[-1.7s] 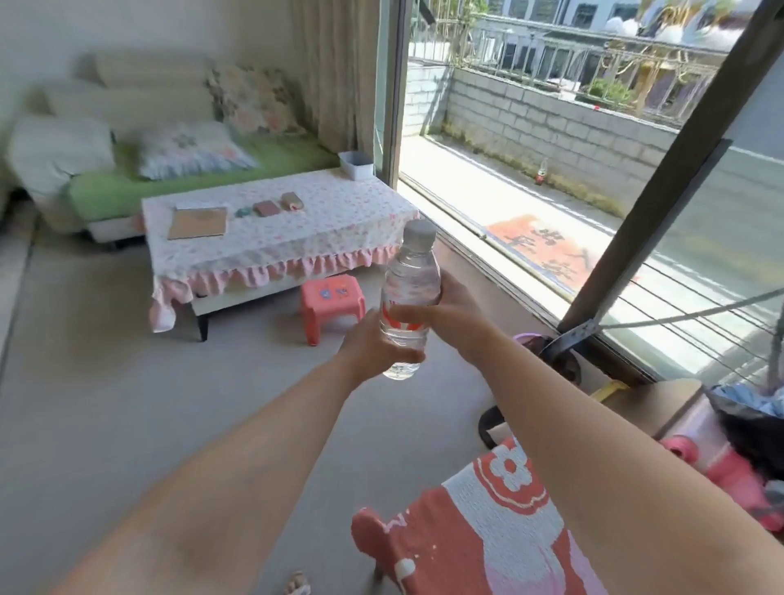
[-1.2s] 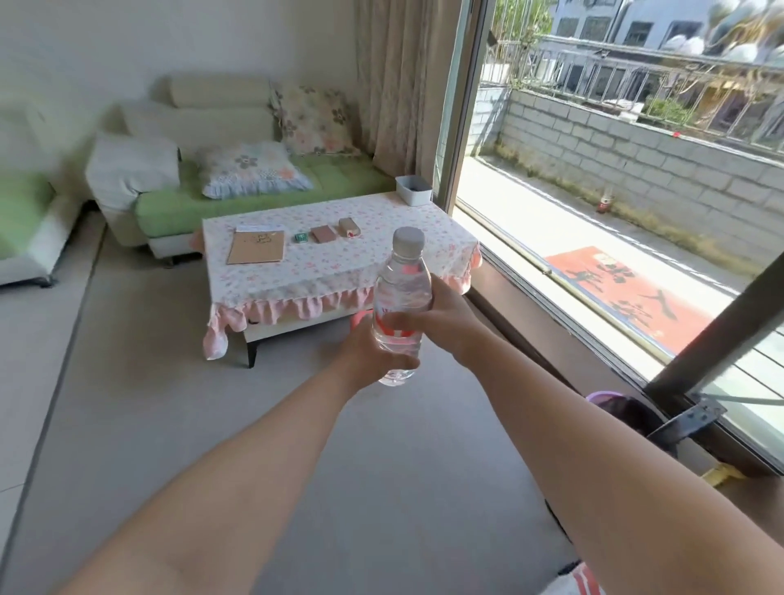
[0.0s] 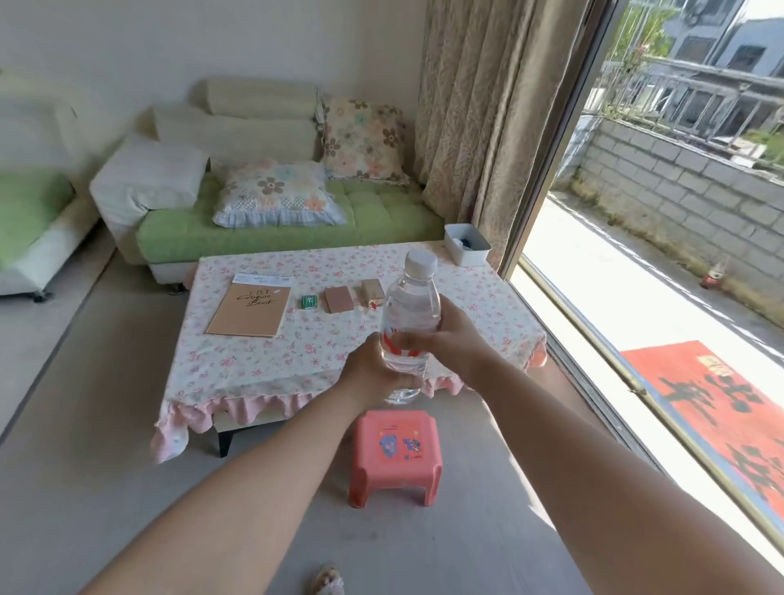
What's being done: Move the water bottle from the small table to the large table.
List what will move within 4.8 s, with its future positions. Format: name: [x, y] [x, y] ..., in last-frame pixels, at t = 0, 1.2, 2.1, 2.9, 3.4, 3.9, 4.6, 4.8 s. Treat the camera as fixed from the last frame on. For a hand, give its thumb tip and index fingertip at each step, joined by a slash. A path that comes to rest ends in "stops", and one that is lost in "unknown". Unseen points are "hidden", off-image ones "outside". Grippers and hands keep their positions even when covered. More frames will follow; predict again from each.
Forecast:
clear water bottle with red label: [409, 326] [399, 201] [387, 233] [389, 257] stops
left hand: [426, 386]/[419, 355] [409, 229]/[398, 220] [391, 248]/[383, 240] [394, 267]/[384, 261] [386, 261]/[373, 254] [382, 246]/[377, 245] [395, 237]/[392, 234] [398, 249]/[398, 248]
right hand: [394, 344]/[404, 303] [390, 200]/[395, 189] [378, 234]/[387, 226] [383, 259]/[391, 250] [387, 250]/[401, 241] [399, 233]/[404, 230] [413, 246]/[418, 243] [419, 269]/[428, 266]

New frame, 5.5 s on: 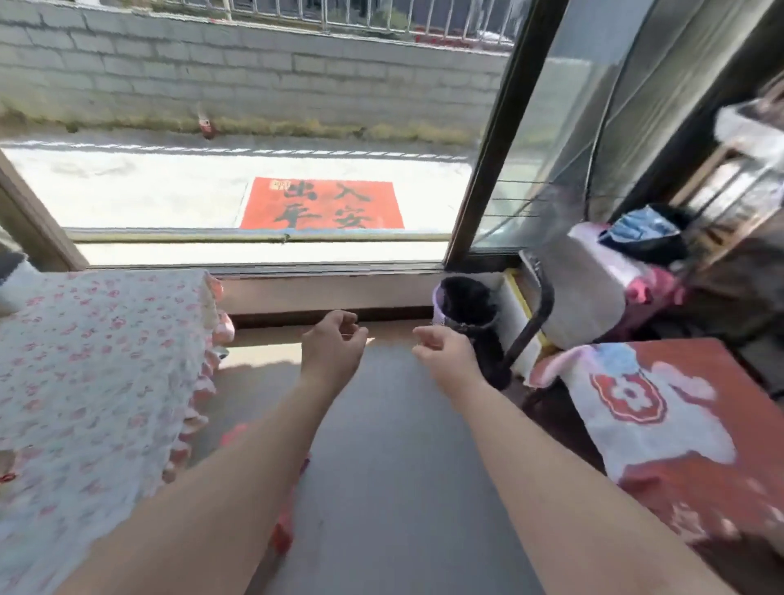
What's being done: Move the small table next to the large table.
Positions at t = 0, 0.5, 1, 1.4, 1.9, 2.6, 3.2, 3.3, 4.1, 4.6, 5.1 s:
small table with red unicorn cloth: [680, 429] [680, 429] [680, 429] [680, 429] [680, 429] [680, 429] [680, 429] [680, 429] [694, 438] [731, 429] [768, 410]
left hand: [361, 327]/[357, 320] [720, 456]/[695, 433] outside outside outside [779, 391]/[752, 388] [683, 418]/[664, 420] [670, 420]/[649, 422] [637, 413]/[621, 438] [669, 408]/[651, 436] [720, 399]/[690, 437]
right hand: [414, 351]/[410, 332] outside/[773, 496] outside outside outside outside [771, 403]/[764, 398] [760, 401]/[757, 396] [753, 402]/[765, 416] outside outside

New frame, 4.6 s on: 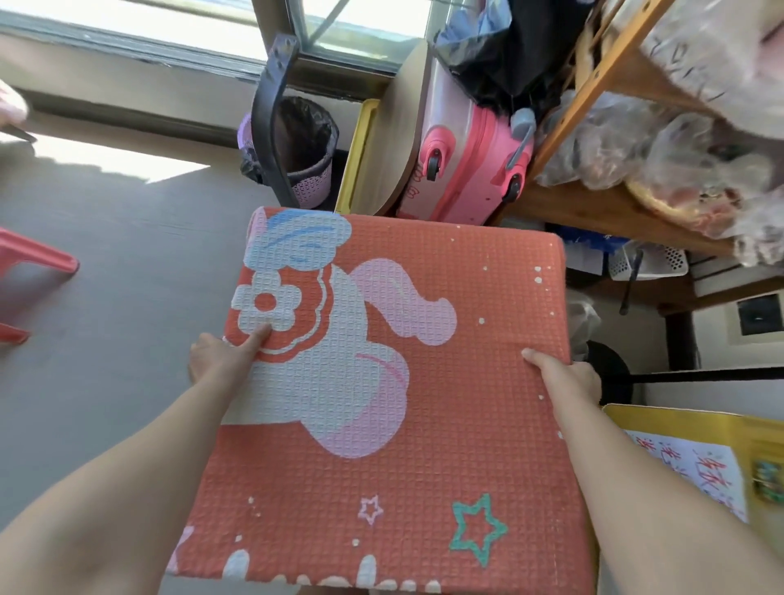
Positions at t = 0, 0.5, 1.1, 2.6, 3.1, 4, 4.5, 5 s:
small table with red unicorn cloth: [394, 380] [350, 374] [103, 478] hidden hidden hidden hidden hidden
left hand: [267, 322]/[226, 351] [149, 320]/[92, 363] outside unknown
right hand: [519, 348]/[541, 372] [522, 316]/[539, 342] [263, 262]/[355, 253] unknown

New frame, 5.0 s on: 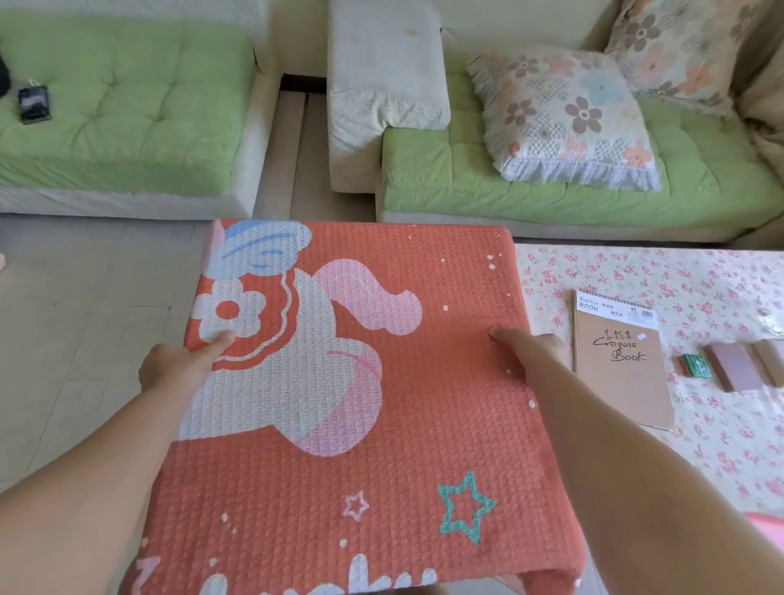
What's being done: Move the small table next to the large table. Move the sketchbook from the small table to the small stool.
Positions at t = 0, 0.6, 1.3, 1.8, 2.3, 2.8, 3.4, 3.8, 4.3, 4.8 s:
small table with red unicorn cloth: [365, 383] [378, 373] [396, 367] [402, 365] [395, 369] stops
left hand: [234, 327]/[210, 365] [290, 337]/[272, 361] [317, 332]/[303, 352] [344, 333]/[308, 349] [379, 330]/[336, 329] [475, 401]/[462, 402] outside/[671, 577] outside/[712, 550] [733, 440]/[735, 447] [643, 374]/[609, 370]
right hand: [490, 327]/[515, 343] [463, 330]/[485, 346] [478, 333]/[494, 346] [472, 339]/[504, 345] [479, 343]/[502, 337] [565, 437]/[572, 424] outside outside outside [728, 410]/[722, 407]

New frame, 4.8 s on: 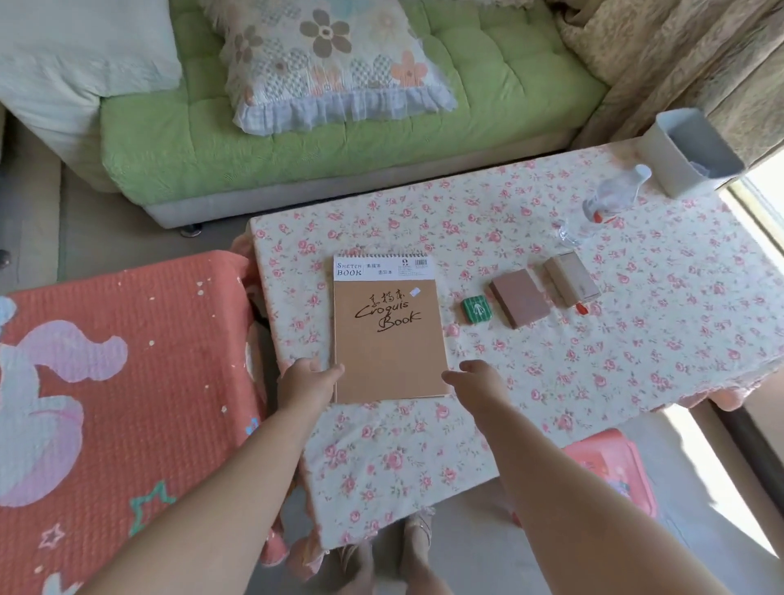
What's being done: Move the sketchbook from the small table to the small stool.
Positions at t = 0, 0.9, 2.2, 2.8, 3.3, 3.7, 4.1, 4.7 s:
brown spiral sketchbook: [388, 326] [388, 329] [247, 312] [118, 375] [145, 403] [140, 404] stops
left hand: [340, 362]/[318, 363] [346, 354]/[344, 367] [124, 379]/[146, 388] outside [5, 472]/[20, 478] [5, 478]/outside outside outside
right hand: [448, 375]/[460, 366] [440, 356]/[442, 356] [320, 348]/[309, 350] [131, 419]/[153, 398] [152, 434]/[171, 417] [153, 441]/[161, 429] [144, 428]/[170, 408] [92, 465]/[145, 437]

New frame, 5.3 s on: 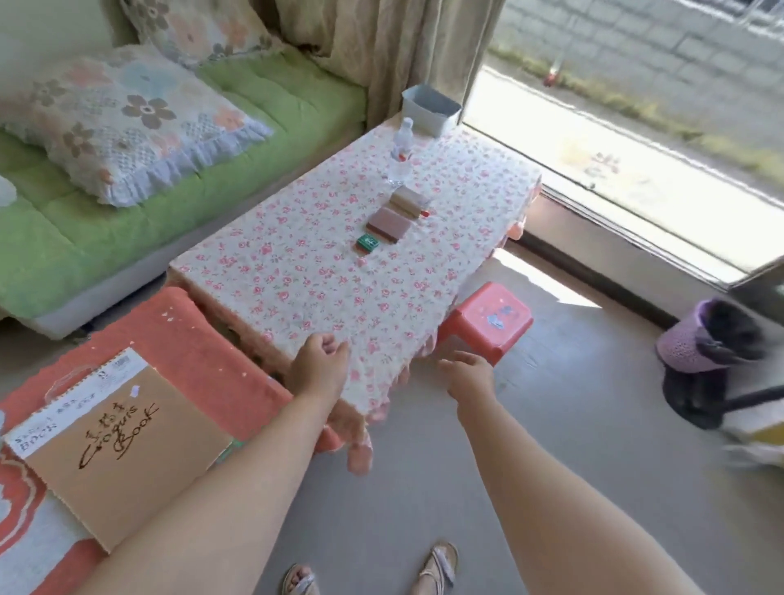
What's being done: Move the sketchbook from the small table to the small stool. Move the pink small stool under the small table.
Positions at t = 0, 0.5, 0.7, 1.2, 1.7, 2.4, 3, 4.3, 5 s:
pink plastic stool: [492, 320] [492, 320] [492, 320] [492, 320] [492, 320] [492, 320] [499, 323] [559, 327] [543, 466]
left hand: [345, 338]/[333, 336] [535, 325]/[518, 326] [564, 313]/[545, 314] [564, 241]/[548, 246] [547, 223]/[537, 226] [527, 282]/[517, 290] [486, 315]/[472, 338] [552, 341]/[557, 363] [566, 545]/[560, 578]
right hand: [437, 363]/[446, 355] [623, 365]/[624, 360] [652, 354]/[652, 348] [629, 271]/[628, 270] [598, 238]/[594, 238] [567, 260]/[561, 259] [514, 299]/[514, 292] [567, 283]/[546, 278] [544, 388]/[507, 366]

